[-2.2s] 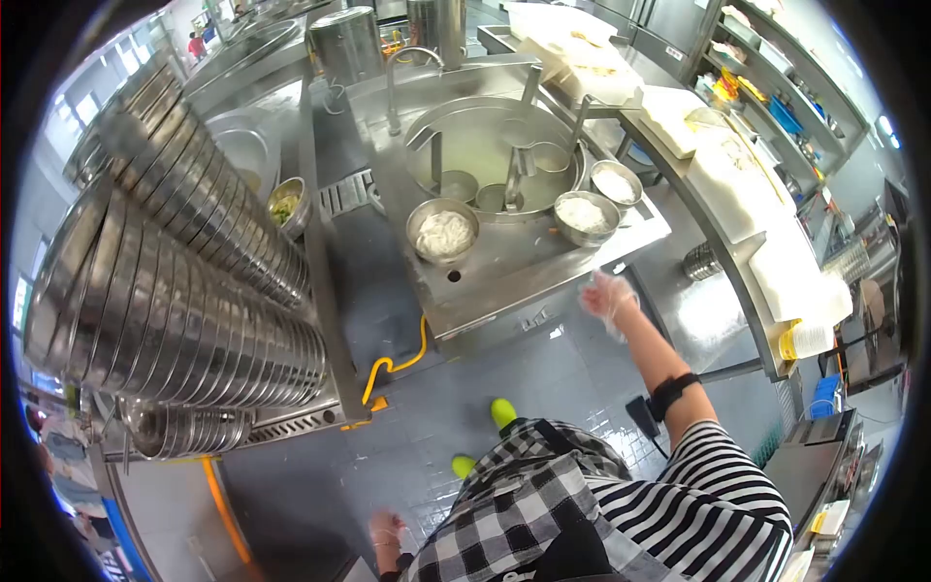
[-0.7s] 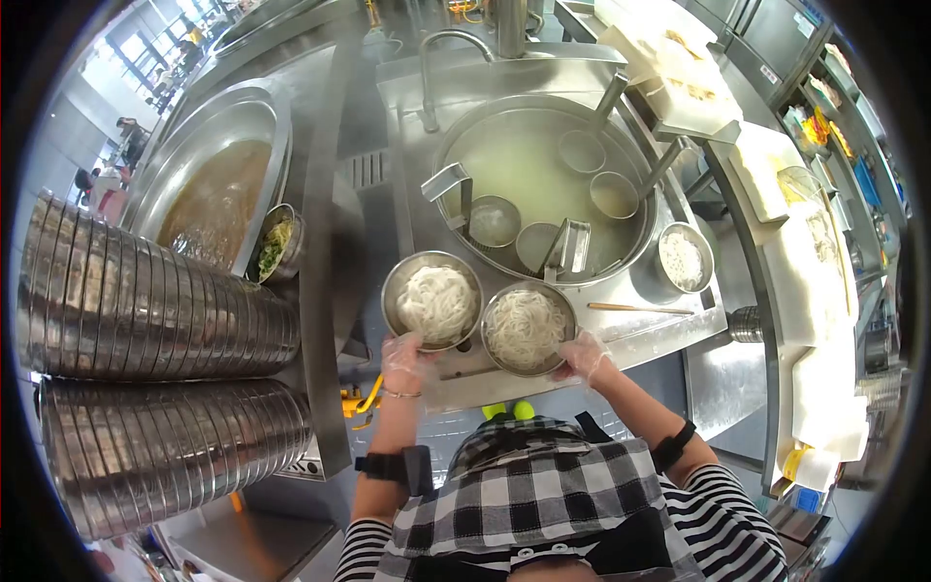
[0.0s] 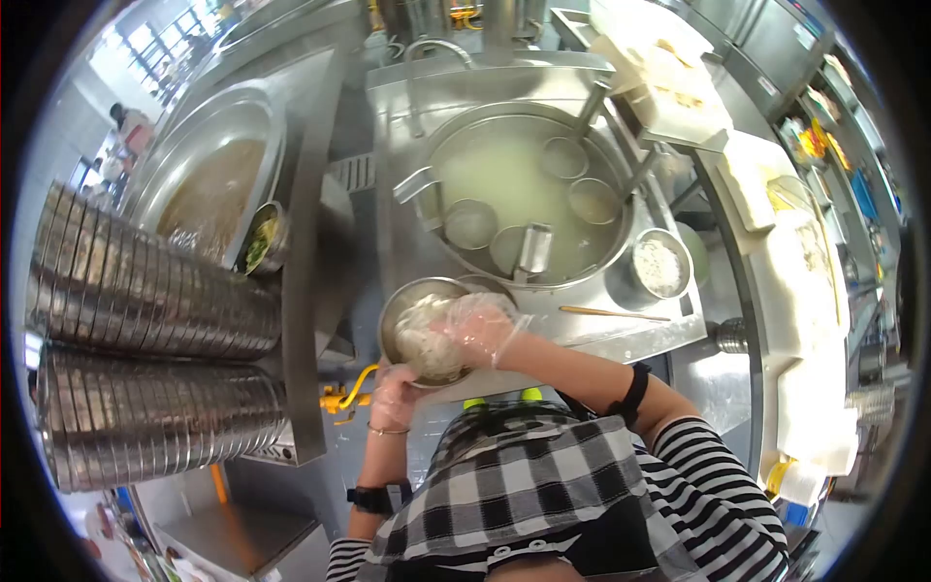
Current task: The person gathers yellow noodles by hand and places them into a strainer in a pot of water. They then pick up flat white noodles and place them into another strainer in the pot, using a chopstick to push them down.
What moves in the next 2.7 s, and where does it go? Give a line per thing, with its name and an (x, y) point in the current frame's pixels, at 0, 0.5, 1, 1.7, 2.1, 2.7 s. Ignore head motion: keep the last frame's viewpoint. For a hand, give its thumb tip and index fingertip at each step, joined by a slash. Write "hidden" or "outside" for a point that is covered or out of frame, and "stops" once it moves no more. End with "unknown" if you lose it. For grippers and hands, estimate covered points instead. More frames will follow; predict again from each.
steel bowl of flat white noodles: (425, 330) (399, 271) (411, 269) stops
left hand: (417, 375)/(418, 339) (385, 305)/(387, 300) (405, 296)/(405, 298) (367, 140)/(361, 155) (421, 118)/(400, 126) (423, 116)/(410, 117)
right hand: (458, 341)/(433, 324) (640, 301)/(636, 298) (604, 281)/(598, 277) (589, 383)/(597, 365) (598, 373)/(593, 378) (599, 375)/(594, 381)

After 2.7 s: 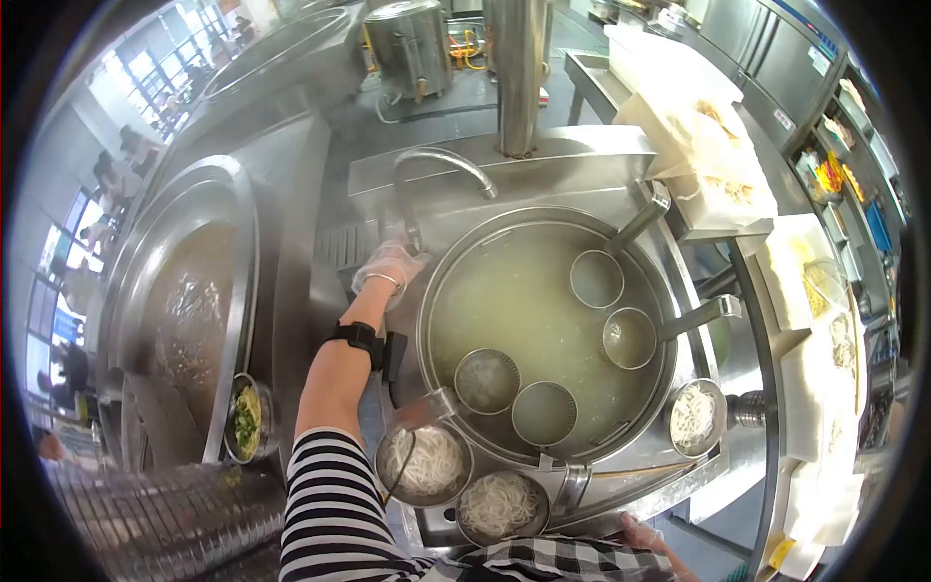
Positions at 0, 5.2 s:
left hand: (424, 246)/(407, 241) (444, 524)/(424, 530)
right hand: (618, 523)/(613, 523) (703, 432)/(704, 425)

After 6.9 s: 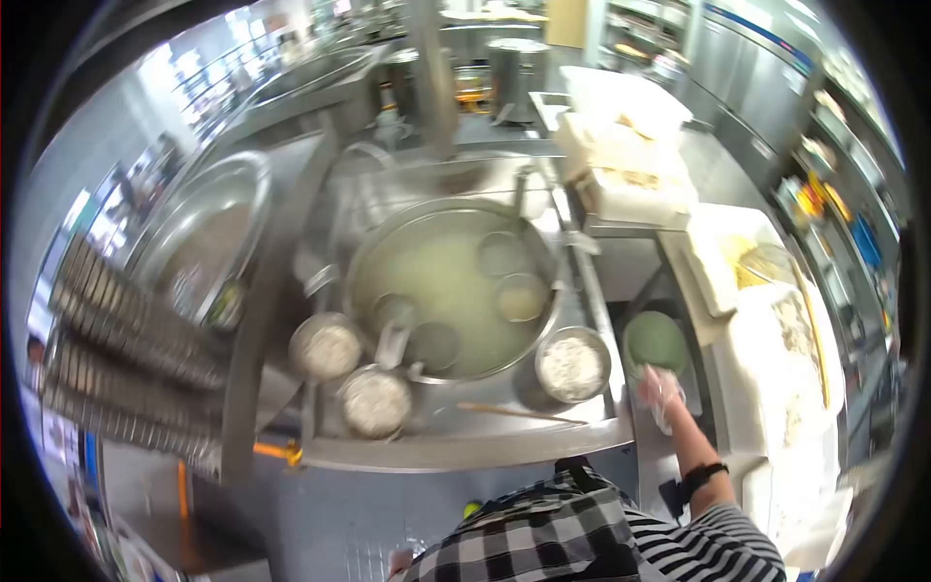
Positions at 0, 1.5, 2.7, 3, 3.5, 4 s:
metal noodle strainer with handle: (431, 346) (431, 346) (431, 346) (431, 346) (454, 330) (465, 329)
beige cloth: (626, 148) (667, 131) (687, 148) stops
handful of flat white noodles: hidden hidden (652, 103) (628, 104) (460, 261) (469, 335)
left hand: (417, 554)/(409, 552) (529, 436)/(503, 444) (443, 421)/(408, 430) (409, 344)/(385, 322) (411, 326)/(404, 311) (427, 318)/(420, 310)
right hand: (642, 375)/(643, 376) (658, 140)/(666, 127) (660, 96)/(652, 98) (649, 101)/(637, 101) (485, 264)/(469, 242) (585, 328)/(569, 322)

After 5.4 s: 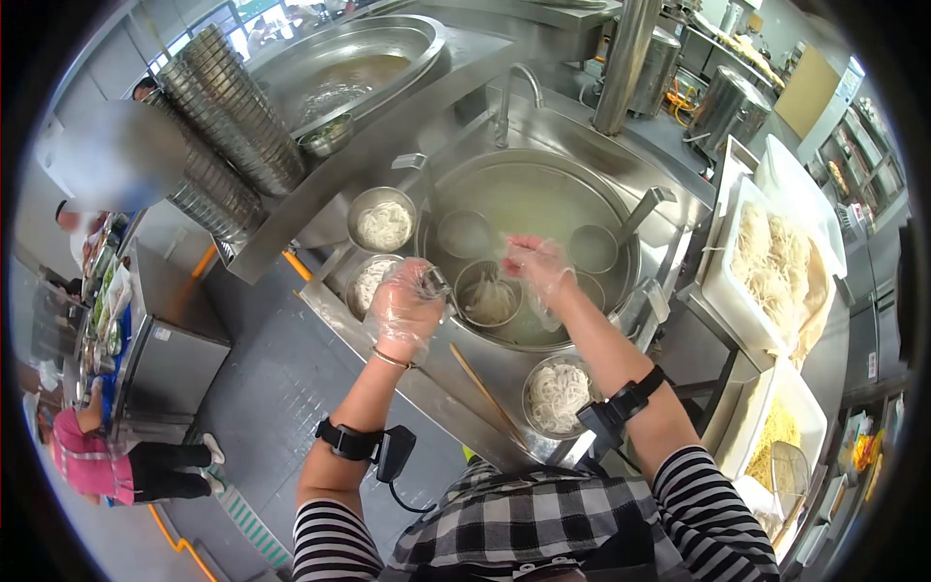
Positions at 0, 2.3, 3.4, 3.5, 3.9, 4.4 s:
large handful of flat white noodles: hidden (800, 247) (841, 219) (843, 208) (842, 182) (828, 209)
left hand: (436, 289)/(429, 270) (508, 255)/(500, 212) (846, 220)/(845, 200) (843, 196)/(842, 196) (862, 155)/(863, 157) (833, 199)/(831, 197)
right hand: (507, 250)/(504, 242) (808, 237)/(813, 232) (847, 203)/(848, 189) (838, 219)/(842, 204) (811, 245)/(810, 244) (834, 220)/(836, 210)

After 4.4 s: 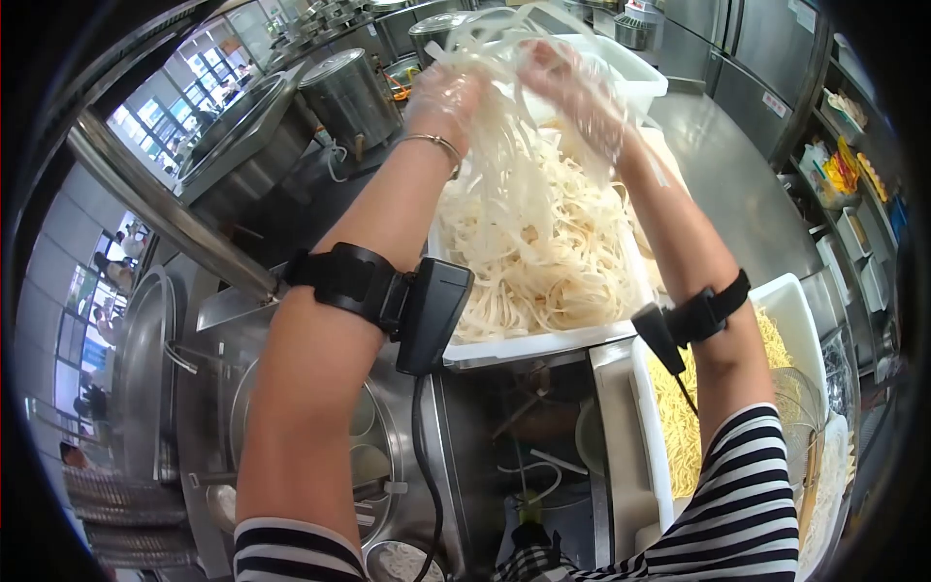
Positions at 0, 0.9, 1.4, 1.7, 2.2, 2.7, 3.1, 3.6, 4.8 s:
large handful of flat white noodles: (495, 87) (415, 116) (351, 57) (173, 79) (103, 177) (149, 431) (171, 514) (277, 508) (304, 512)
left hand: (486, 63)/(487, 60) (391, 123)/(396, 109) (351, 68)/(362, 36) unknown
right hand: (517, 91)/(516, 66) (485, 133)/(480, 116) (402, 156)/(395, 141) (569, 200)/(580, 198) (462, 61)/(442, 52) (158, 398)/(151, 377) (202, 522)/(207, 500) (283, 497)/(283, 489) (550, 261)/(557, 226)

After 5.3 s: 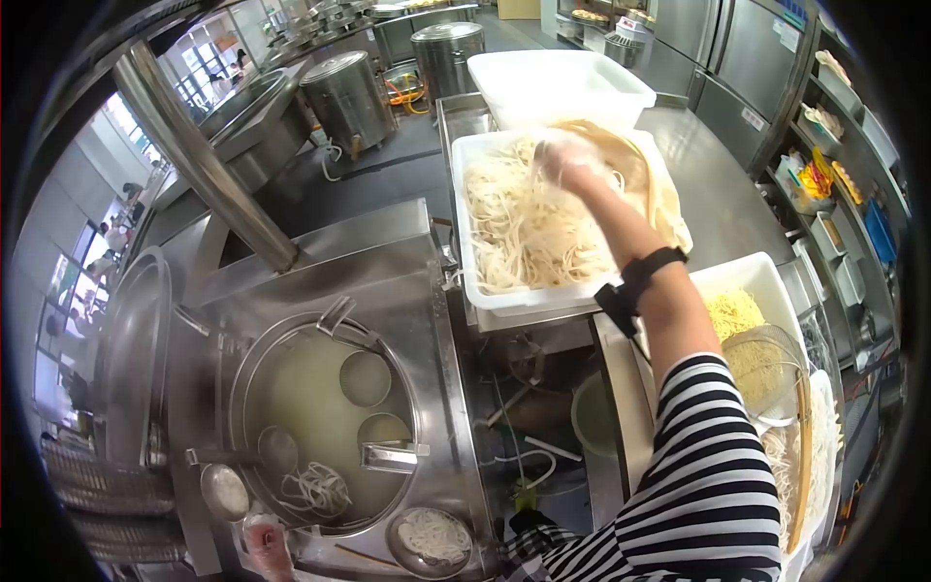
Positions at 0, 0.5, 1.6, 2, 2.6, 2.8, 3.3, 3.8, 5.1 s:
wooden chopsticks: (367, 556) (367, 556) (367, 556) (367, 556) (367, 556) (367, 556) (367, 556) (352, 555) (324, 480)
small handful of flat white noodles: (544, 167) (564, 65) (513, 110) (498, 109) (204, 434) (209, 504) (282, 514) (271, 530) hidden
left hand: (276, 533)/(271, 534) (247, 453)/(216, 422) (528, 77)/(524, 64) (535, 128)/(528, 125) (227, 422)/(221, 404) (252, 486)/(244, 471) (273, 506)/(273, 481) (282, 555)/(268, 532) (268, 521)/(263, 512)
right hand: (548, 158)/(546, 154) (572, 13)/(567, 11) (546, 146)/(546, 141) (499, 59)/(489, 48) (216, 417)/(227, 397) (197, 476)/(205, 462) (301, 483)/(305, 471) (363, 563)/(369, 558) (323, 479)/(330, 487)

